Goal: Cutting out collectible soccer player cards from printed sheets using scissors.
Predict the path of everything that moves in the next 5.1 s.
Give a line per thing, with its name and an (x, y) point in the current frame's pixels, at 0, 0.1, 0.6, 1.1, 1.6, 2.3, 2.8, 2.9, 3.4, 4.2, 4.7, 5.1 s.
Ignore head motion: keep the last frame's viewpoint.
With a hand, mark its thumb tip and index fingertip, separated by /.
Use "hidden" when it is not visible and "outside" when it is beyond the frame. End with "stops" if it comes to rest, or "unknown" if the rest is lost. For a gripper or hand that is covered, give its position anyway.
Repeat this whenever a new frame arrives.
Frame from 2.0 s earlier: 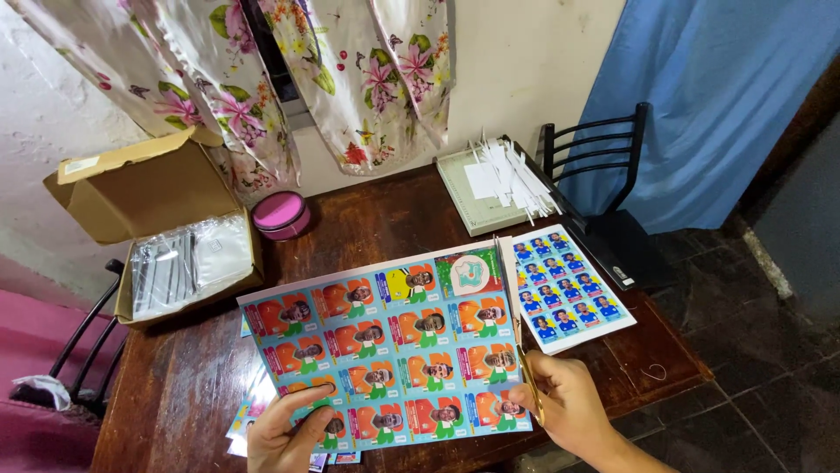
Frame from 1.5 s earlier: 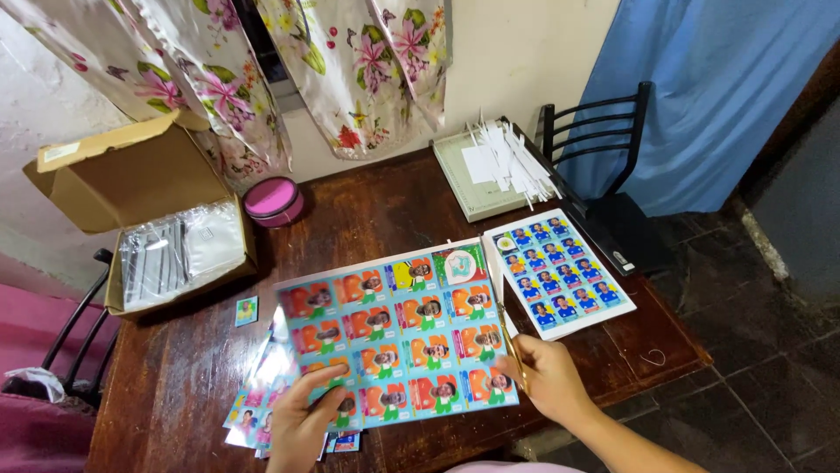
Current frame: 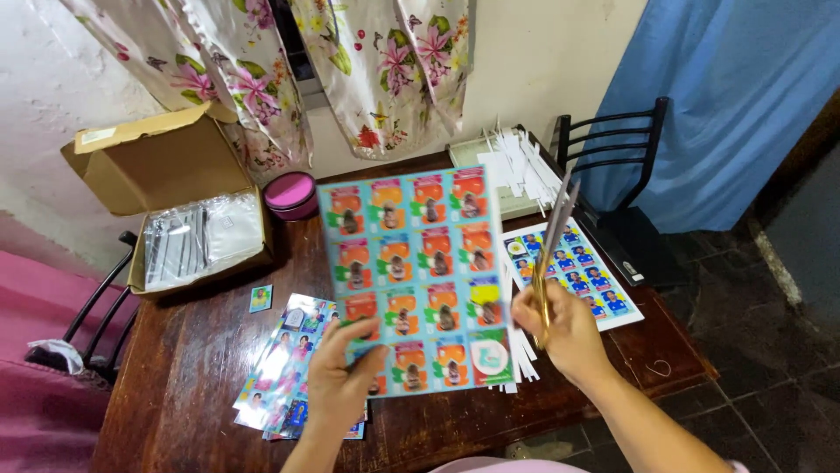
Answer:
gold-handled scissors: (542, 263) (531, 317) (496, 343) (494, 347) (491, 347) (492, 348) (494, 351) (494, 351) (494, 352) (494, 353) (499, 356) (512, 355)
card sheet of orange-shirted players: (415, 282) (382, 268) (324, 228) (326, 229) (324, 228) (324, 228) (322, 228) (321, 229) (320, 229) (352, 260) (370, 286) (376, 287)
left hand: (383, 352)/(375, 326) (360, 342)/(349, 313) (324, 328)/(301, 297) (330, 330)/(304, 298) (327, 332)/(302, 301) (329, 334)/(305, 303) (327, 334)/(300, 305) (326, 334)/(299, 305) (325, 336)/(299, 305) (334, 350)/(314, 315) (351, 375)/(331, 332) (360, 379)/(341, 338)
right hand: (512, 315)/(520, 309) (515, 350)/(514, 337) (509, 413)/(502, 401) (508, 416)/(504, 407) (510, 420)/(504, 409) (512, 419)/(503, 408) (501, 428)/(508, 417) (500, 429)/(509, 417) (496, 426)/(512, 422) (534, 421)/(515, 426) (522, 418)/(499, 404) (511, 421)/(502, 397)

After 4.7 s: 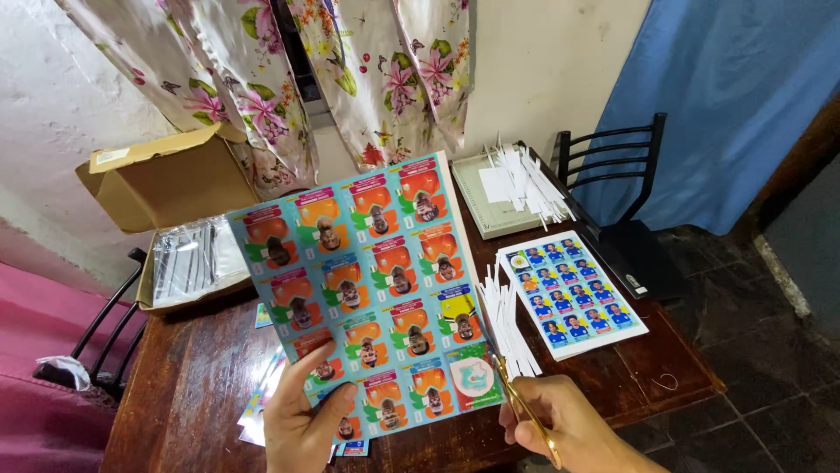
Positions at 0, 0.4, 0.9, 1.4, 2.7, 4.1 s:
gold-handled scissors: (500, 367) (513, 366) (513, 363) (512, 361) (518, 351) (532, 333)
card sheet of orange-shirted players: (370, 300) (376, 300) (374, 296) (373, 294) (405, 334) (428, 353)
left hand: (352, 388)/(332, 346) (362, 393)/(342, 351) (367, 390)/(346, 351) (365, 391)/(344, 349) (383, 410)/(369, 369) (398, 423)/(385, 378)
right hand: (523, 429)/(501, 416) (513, 432)/(504, 409) (509, 432)/(522, 423) (505, 425)/(520, 424) (509, 406)/(502, 391) (528, 375)/(509, 358)

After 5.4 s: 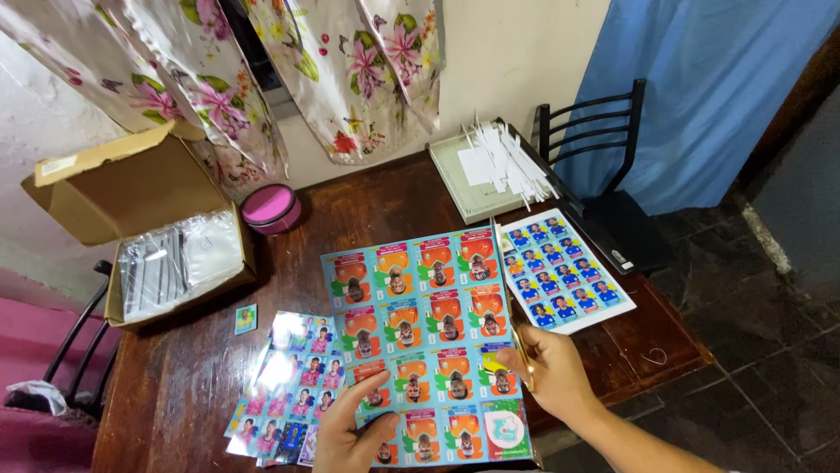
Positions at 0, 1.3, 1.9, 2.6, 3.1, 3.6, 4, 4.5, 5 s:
gold-handled scissors: (512, 322) (549, 245) (575, 304) (610, 284) (612, 288) (651, 347) (723, 398) (712, 385) (688, 342)
card sheet of orange-shirted players: (427, 347) (289, 334) (300, 390) (319, 374) stops
left hand: (394, 418)/(386, 373) (315, 409)/(298, 383) (369, 348)/(335, 349) (414, 409)/(411, 394) (406, 418)/(402, 403) (470, 369)/(462, 369) (566, 345)/(559, 330) (570, 347)/(557, 309) (567, 333)/(567, 330)
right hand: (496, 353)/(501, 358) (531, 289)/(534, 284) (570, 339)/(570, 345) (599, 311)/(633, 308) (616, 318)/(631, 310) (635, 379)/(663, 388) (704, 432)/(725, 439) (702, 418)/(724, 422) (672, 376)/(681, 376)

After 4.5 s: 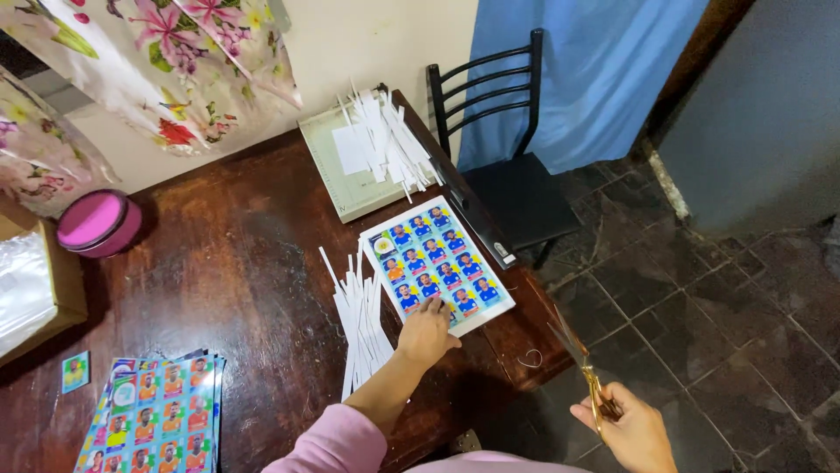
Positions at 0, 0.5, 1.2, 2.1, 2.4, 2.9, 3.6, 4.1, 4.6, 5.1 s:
gold-handled scissors: (587, 372) (566, 330) (564, 318) (420, 253) (389, 261) (378, 396) (363, 396) (370, 399) (376, 397) (378, 396)
card sheet of blue-shirted players: (437, 267) (447, 271) (455, 270) (259, 360) (216, 373) (169, 331) (152, 329) (164, 327) (155, 330) (151, 335)
left hand: (458, 344)/(445, 305) (452, 334)/(453, 329) (383, 331)/(370, 309) (171, 440)/(174, 426) (152, 452)/(146, 434) (91, 432)/(75, 414) (69, 441)/(52, 424) (83, 437)/(67, 419) (72, 446)/(55, 429) (66, 453)/(49, 435)
right hand: (575, 407)/(595, 407) (551, 368)/(559, 365) (549, 320)/(564, 313) (387, 308)/(404, 299) (374, 323)/(385, 319) (379, 459)/(395, 448) (362, 466)/(376, 455) (369, 472)/(384, 459) outside/(389, 461) (378, 469)/(391, 466)

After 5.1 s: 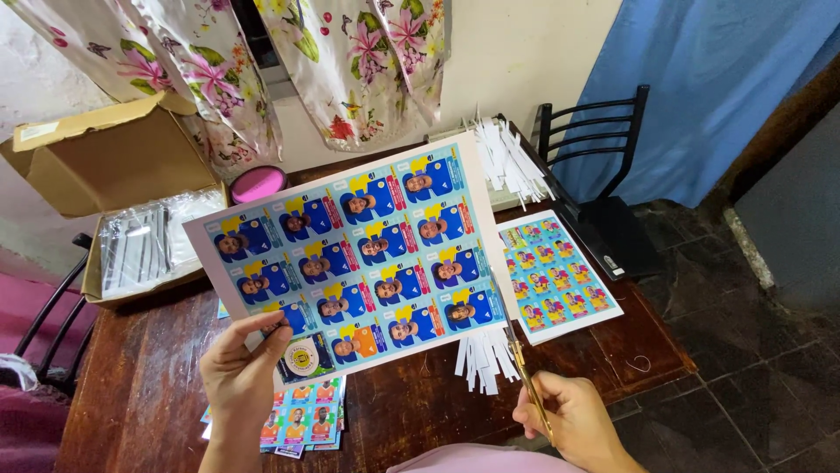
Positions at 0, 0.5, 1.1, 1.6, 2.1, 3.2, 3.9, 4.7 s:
gold-handled scissors: (516, 349) (513, 351) (503, 352) (515, 341) (517, 347) (515, 348) (510, 323) (507, 314)
card sheet of blue-shirted players: (352, 260) (353, 263) (352, 277) (382, 305) (378, 304) (376, 302) (383, 318) (382, 325)
left hand: (284, 335)/(277, 317) (283, 336)/(277, 318) (280, 348)/(274, 329) (303, 361)/(300, 342) (302, 364)/(299, 347) (303, 368)/(298, 351) (307, 375)/(305, 356) (309, 379)/(307, 362)
right hand: (514, 410)/(524, 412) (512, 414)/(524, 415) (534, 405)/(523, 418) (517, 392)/(503, 390) (514, 399)/(502, 379) (501, 395)/(510, 400) (508, 369)/(494, 352) (500, 360)/(490, 336)

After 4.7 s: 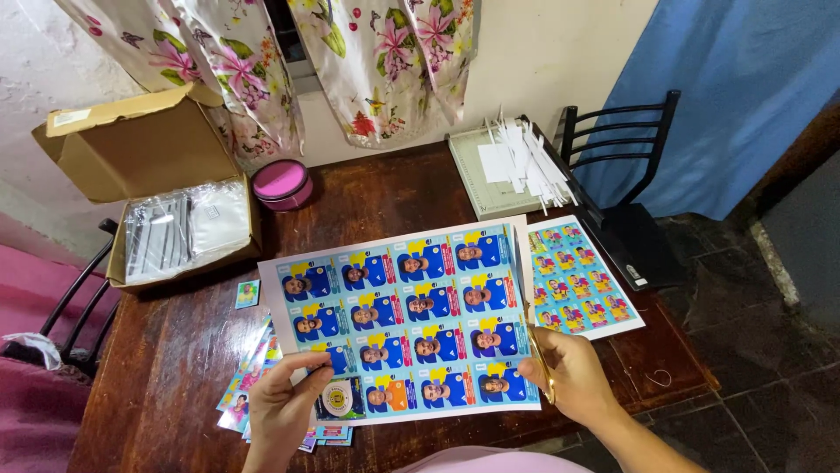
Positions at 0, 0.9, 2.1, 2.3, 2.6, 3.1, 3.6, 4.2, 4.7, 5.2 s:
gold-handled scissors: (529, 319) (530, 320) (494, 258) (515, 253) (565, 206) (524, 318) (504, 337) stops
card sheet of blue-shirted players: (400, 325) (402, 325) (432, 312) (451, 320) (442, 240) (348, 209) (348, 201) (353, 205) (351, 204) (347, 201)
left hand: (326, 375)/(325, 358) (329, 374)/(328, 358) (354, 323)/(360, 314) (318, 313)/(323, 302) (378, 347)/(377, 327) (339, 309)/(330, 285) (338, 307)/(331, 283) (345, 310)/(339, 286) stops
right hand: (521, 366)/(510, 341) (513, 364)/(529, 372) (495, 303)/(500, 283) (510, 299)/(530, 290) (525, 258)/(532, 245) (523, 360)/(519, 355) (518, 397)/(507, 393) (518, 400)/(506, 391) (521, 401)/(508, 393) (510, 400)/(510, 398)

